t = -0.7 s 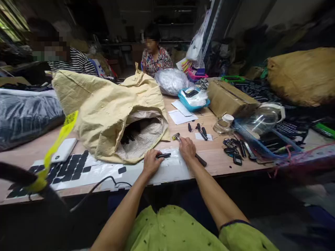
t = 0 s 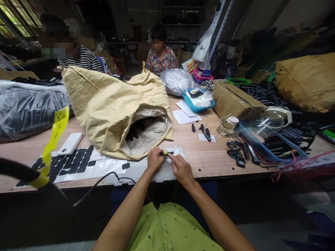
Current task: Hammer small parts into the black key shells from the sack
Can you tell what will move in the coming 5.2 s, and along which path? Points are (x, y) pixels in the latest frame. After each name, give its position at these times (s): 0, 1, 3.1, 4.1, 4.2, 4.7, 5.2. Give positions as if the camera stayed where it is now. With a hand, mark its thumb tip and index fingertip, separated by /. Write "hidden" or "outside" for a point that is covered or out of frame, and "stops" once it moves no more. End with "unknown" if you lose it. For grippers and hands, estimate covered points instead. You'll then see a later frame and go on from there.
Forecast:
small mallet with yellow tip and black handle: (174, 161) (195, 148) (196, 149) (194, 148) (195, 149) (194, 147) (186, 148)
black key shell: hidden hidden hidden (142, 131) (150, 137) (165, 154) (165, 154)
right hand: (173, 159)/(167, 153) (186, 140)/(183, 136) (187, 141)/(186, 137) (185, 140)/(184, 137) (185, 140)/(184, 137) (185, 139)/(184, 137) (182, 144)/(178, 139)

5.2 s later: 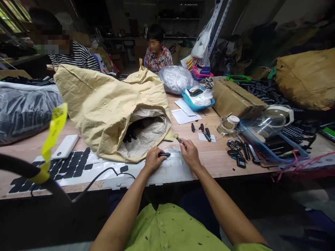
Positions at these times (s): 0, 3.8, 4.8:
small mallet with yellow tip and black handle: (185, 148) (194, 150) (187, 146)
left hand: (165, 157)/(165, 154) (143, 129)/(143, 128) (163, 156)/(163, 153)

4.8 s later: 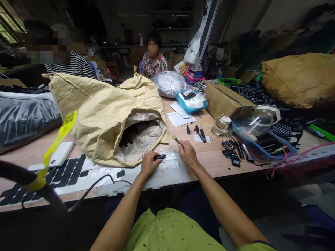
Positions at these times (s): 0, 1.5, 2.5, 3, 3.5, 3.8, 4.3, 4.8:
small mallet with yellow tip and black handle: (184, 149) (191, 153) stops
black key shell: hidden hidden hidden hidden hidden (137, 140) (160, 157) (161, 156)
left hand: (160, 160)/(160, 156) (161, 157)/(161, 157) (167, 208)/(168, 204) (138, 140)/(136, 141) (133, 139)/(132, 141) (139, 143)/(138, 145) (157, 160)/(157, 160) (160, 158)/(160, 155)

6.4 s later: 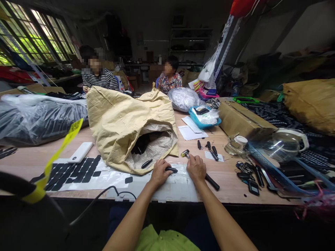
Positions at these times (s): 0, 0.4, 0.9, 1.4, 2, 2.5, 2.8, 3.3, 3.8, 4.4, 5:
small mallet with yellow tip and black handle: (201, 171) (201, 169) (185, 175) (184, 176) (201, 171) (202, 171) (201, 171) (200, 171) (200, 170) (193, 167) (183, 177)
black key shell: (171, 169) (171, 168) (171, 167) (170, 168) (170, 168) (181, 213) hidden hidden hidden hidden hidden
black key shell: (147, 164) (147, 164) (147, 164) (147, 164) (147, 164) (147, 164) (147, 164) (148, 162) (171, 167) stops
left hand: (170, 171)/(172, 168) (170, 170)/(171, 167) (171, 169)/(171, 167) (170, 170)/(170, 169) (170, 170)/(170, 169) (181, 216)/(182, 212) (170, 225)/(173, 215) (148, 163)/(147, 161) (168, 170)/(168, 169) stops
right hand: (190, 159)/(189, 155) (190, 160)/(188, 155) (181, 170)/(176, 164) (181, 172)/(175, 165) (191, 161)/(188, 155) (191, 161)/(188, 155) (190, 161)/(188, 155) (190, 161)/(188, 155) (189, 160)/(188, 155) (189, 163)/(185, 156) (179, 172)/(173, 165)

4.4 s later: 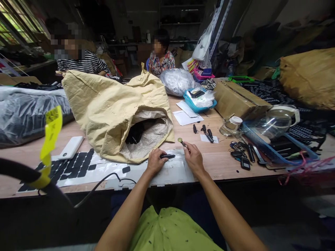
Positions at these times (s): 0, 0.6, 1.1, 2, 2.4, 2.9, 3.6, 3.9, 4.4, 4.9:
small mallet with yellow tip and black handle: (189, 151) (179, 161) (188, 149) (195, 150) (195, 151) (197, 151) (196, 150) stops
black key shell: (167, 156) (168, 155) (168, 156) (180, 195) hidden hidden hidden hidden hidden hidden
black key shell: hidden hidden hidden hidden hidden hidden hidden (158, 147) (165, 156) (167, 155)
left hand: (166, 158)/(167, 155) (166, 158)/(167, 155) (165, 158)/(167, 156) (177, 192)/(179, 193) (170, 194)/(174, 191) (173, 211)/(175, 209) (140, 140)/(139, 140) (158, 150)/(158, 149) (163, 159)/(164, 154) (164, 158)/(166, 154)
right hand: (185, 147)/(181, 142) (176, 157)/(170, 152) (184, 146)/(179, 141) (185, 142)/(184, 139) stops

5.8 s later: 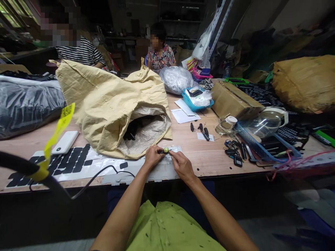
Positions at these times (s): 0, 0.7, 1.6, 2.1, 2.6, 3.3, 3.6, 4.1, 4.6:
small mallet with yellow tip and black handle: (175, 159) (190, 151) (192, 152) (193, 152) (193, 153) (193, 153) (193, 153) (192, 152) (186, 148)
black key shell: hidden hidden hidden hidden hidden (149, 136) (162, 149) (164, 153) (166, 152)
left hand: (163, 154)/(165, 151) (162, 153)/(164, 151) (160, 149)/(162, 151) (162, 194)/(166, 190) (165, 159)/(165, 164) (149, 137)/(149, 135) (160, 152)/(162, 149) (164, 155)/(165, 151) (164, 154)/(166, 151)
right hand: (173, 156)/(166, 150) (184, 145)/(180, 140) (183, 143)/(181, 139) (183, 144)/(181, 139) (183, 144)/(181, 139) (183, 144)/(182, 139) (183, 144)/(181, 139) (183, 144)/(181, 139) (182, 145)/(177, 141)

